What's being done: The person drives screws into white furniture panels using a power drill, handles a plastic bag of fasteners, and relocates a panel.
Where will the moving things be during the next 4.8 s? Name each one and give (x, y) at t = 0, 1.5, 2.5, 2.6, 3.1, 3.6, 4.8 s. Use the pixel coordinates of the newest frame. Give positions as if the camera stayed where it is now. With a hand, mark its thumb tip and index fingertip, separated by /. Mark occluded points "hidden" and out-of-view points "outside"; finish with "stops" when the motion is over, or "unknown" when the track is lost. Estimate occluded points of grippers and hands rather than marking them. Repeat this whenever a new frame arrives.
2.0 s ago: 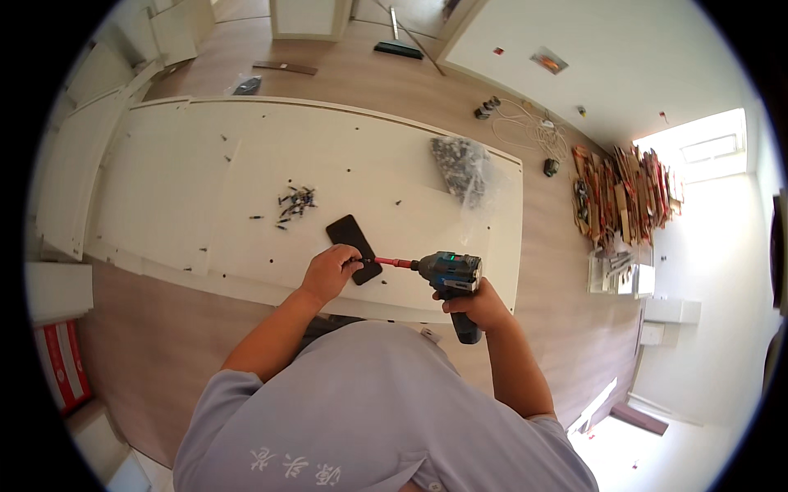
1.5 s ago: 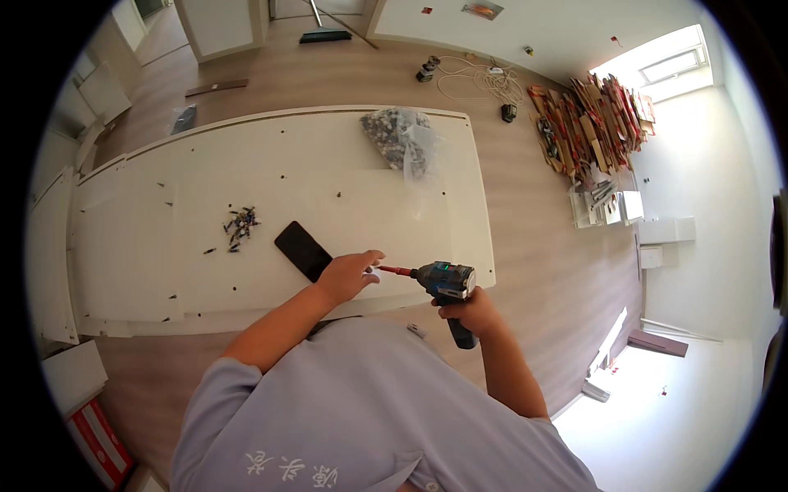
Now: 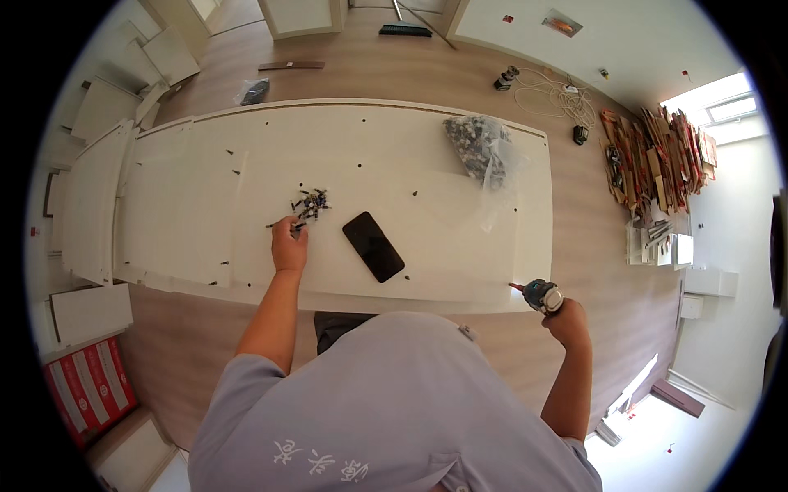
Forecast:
cordless power drill with red bit: (542, 296) (496, 298) (549, 208) (553, 210) (558, 218) (508, 287) (510, 287)
clear plastic bag of fasteners: (480, 150) (480, 150) (480, 150) (480, 150) (480, 150) (480, 150) (505, 156)
small dark screw: (298, 226) (429, 255) (515, 208) stops
small dark screw: hidden hidden (317, 245) (318, 242) (326, 237) (415, 255) (476, 251)
left hand: (304, 227)/(296, 220) (430, 262)/(432, 267) (309, 236)/(315, 242) (310, 234)/(316, 241) (316, 235)/(321, 237) (405, 251)/(410, 250) (507, 204)/(505, 196)
right hand: (548, 321)/(554, 311) (485, 321)/(489, 303) (553, 233)/(560, 228) (552, 235)/(558, 229) (556, 244)/(558, 238) (498, 316)/(497, 290) (496, 305)/(502, 298)

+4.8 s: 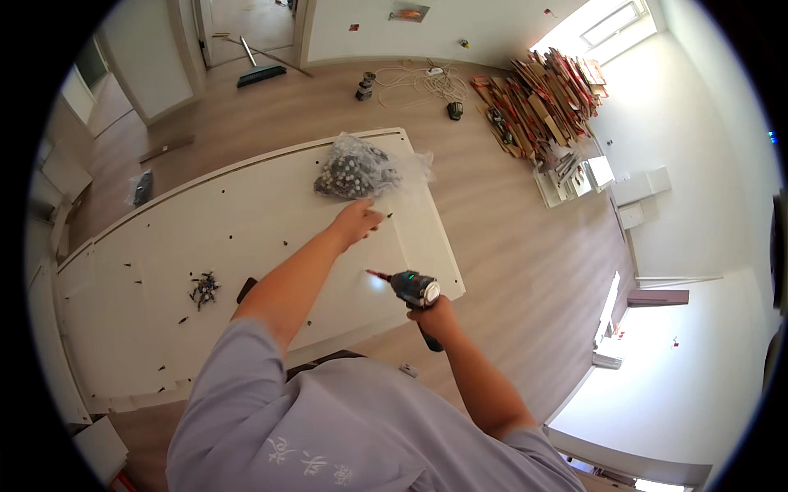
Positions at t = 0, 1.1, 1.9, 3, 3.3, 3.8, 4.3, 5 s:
cordless power drill with red bit: (416, 292) (397, 174) (394, 266) (311, 262) (277, 222) (245, 223) (255, 214) (273, 318)
small dark screw: (368, 271) (369, 197) hidden hidden hidden hidden hidden hidden
small dark screw: hidden hidden (206, 305) (259, 278) (231, 236) stops
left hand: (380, 215)/(378, 208) (215, 333)/(213, 334) (208, 308)/(203, 308) (261, 290)/(256, 279) (226, 318)/(219, 305) (200, 339)/(200, 333) (202, 298)/(201, 287) (214, 301)/(211, 293)
right hand: (409, 314)/(413, 304) (406, 199)/(411, 194) (397, 298)/(388, 281) (319, 293)/(309, 278) (280, 252)/(280, 243) (262, 235)/(271, 229) (265, 240)/(275, 232) (270, 352)/(269, 323)

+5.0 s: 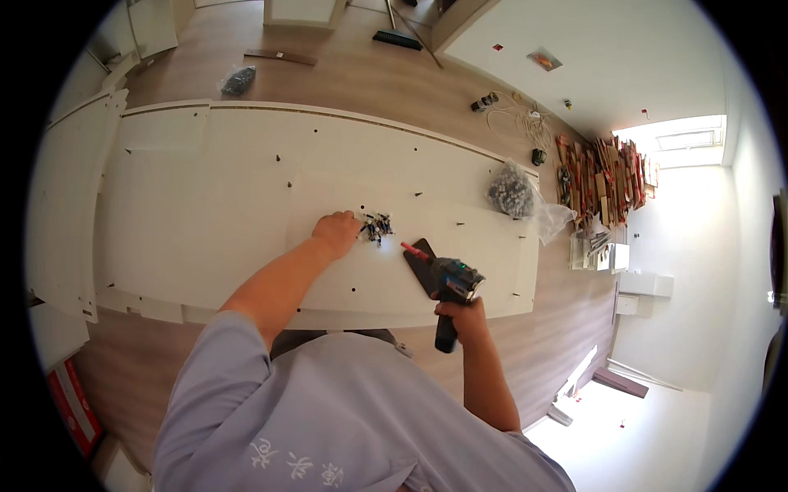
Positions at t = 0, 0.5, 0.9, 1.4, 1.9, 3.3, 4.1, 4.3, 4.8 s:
cordless power drill with red bit: (454, 283) (414, 319) (404, 314) (377, 310) (369, 313) (411, 265) (390, 203) (389, 192) (404, 184)
small dark screw: hidden (334, 262) (353, 288) (352, 290) hidden (354, 291) stops
small dark screw: hidden hidden hidden hidden hidden (339, 249) (362, 207) (365, 205) (366, 202)
left hand: (351, 240)/(350, 231) (339, 262)/(340, 259) (344, 291)/(347, 286) (342, 208)/(345, 202) (359, 204)/(367, 198) (339, 258)/(342, 239) (333, 296)/(341, 289) (355, 298)/(362, 292) (292, 346)/(291, 337)
right hand: (440, 310)/(442, 285) (401, 345)/(404, 321) (402, 339)/(408, 325) (398, 318)/(397, 308) (390, 325)/(388, 312) (410, 294)/(404, 272) (407, 220)/(411, 215) (406, 215)/(408, 210) (410, 211)/(410, 202)

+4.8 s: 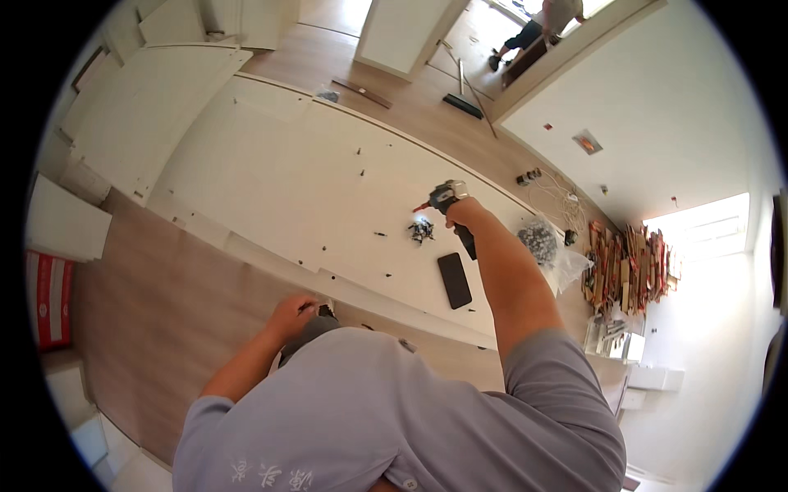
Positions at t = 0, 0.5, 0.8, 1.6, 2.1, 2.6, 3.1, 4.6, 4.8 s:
cordless power drill with red bit: (449, 198) (440, 192) (439, 194) (508, 304) (498, 283) stops
short white furniture panel: (261, 184) (261, 184) (261, 184) (261, 184) (261, 184) (261, 184) (263, 182) (345, 359) (401, 433)
left hand: (313, 310)/(314, 304) (280, 359)/(280, 354) (281, 355)/(281, 351) (287, 346)/(284, 340) (272, 335)/(267, 326) (246, 334)/(242, 326) (204, 282)/(206, 280) (307, 391)/(318, 392) (320, 422)/(324, 418)
right hand: (449, 224)/(450, 219) (449, 218)/(450, 213) (450, 218)/(449, 213) (496, 321)/(502, 307) (496, 296)/(504, 280) (346, 321)/(345, 317) (321, 258)/(331, 265) (427, 465)/(444, 441) outside

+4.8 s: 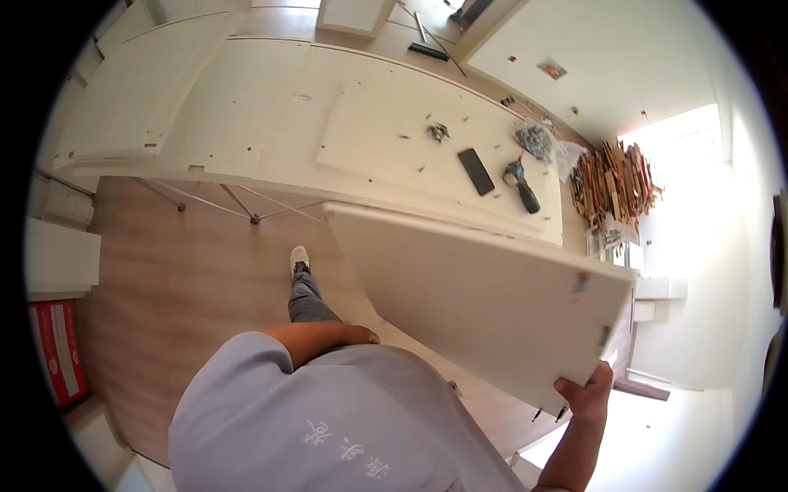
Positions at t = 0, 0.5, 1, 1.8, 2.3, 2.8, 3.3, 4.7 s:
cordless power drill with red bit: (517, 178) (517, 178) (517, 178) (517, 178) (517, 178) (517, 178) (510, 181) (465, 154)
short white furniture panel: (486, 301) (438, 341) (463, 299) (451, 256) (451, 255) (485, 235) (485, 235) hidden
left hand: (376, 355)/(378, 352) (248, 314)/(245, 312) (253, 309)/(251, 307) (327, 381)/(319, 377) (339, 361)/(332, 356) (362, 320)/(354, 315) (380, 230)/(373, 228) (395, 136)/(395, 134)
right hand: (554, 380)/(559, 363) (466, 346)/(464, 336) (479, 306)/(472, 297) (460, 261)/(451, 255) (457, 256)/(453, 248) (494, 243)/(495, 235) (511, 199)/(519, 181) (449, 183)/(452, 165)

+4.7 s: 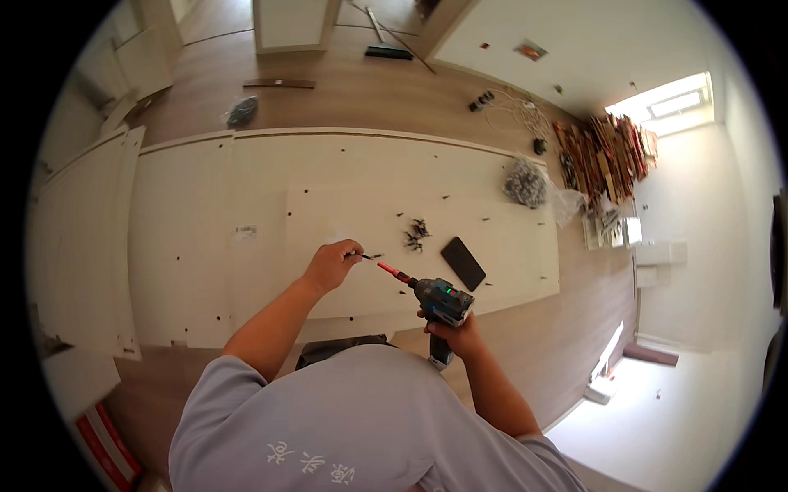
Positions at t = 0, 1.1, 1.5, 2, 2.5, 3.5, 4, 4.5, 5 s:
cordless power drill with red bit: (443, 304) (346, 233) (312, 195) (308, 194) (343, 270) (308, 308) (303, 304) (451, 320) (473, 353)
small dark screw: (366, 256) (298, 234) (287, 215) stops
small dark screw: hidden hidden hidden hidden (307, 292) (294, 298) (293, 298) (292, 300) hidden
left hand: (359, 259)/(358, 254) (302, 260)/(306, 252) (298, 287)/(303, 283) (317, 301)/(324, 298) (293, 301)/(298, 297) (302, 318)/(302, 306) (299, 317)/(299, 307) (354, 285)/(352, 279) (399, 236)/(403, 232)
right hand: (429, 328)/(430, 298) (354, 260)/(348, 247) (330, 215)/(334, 210) (329, 213)/(333, 205) (364, 296)/(348, 277) (333, 314)/(328, 297) (330, 309)/(326, 297) (449, 342)/(453, 327) (455, 370)/(459, 358)

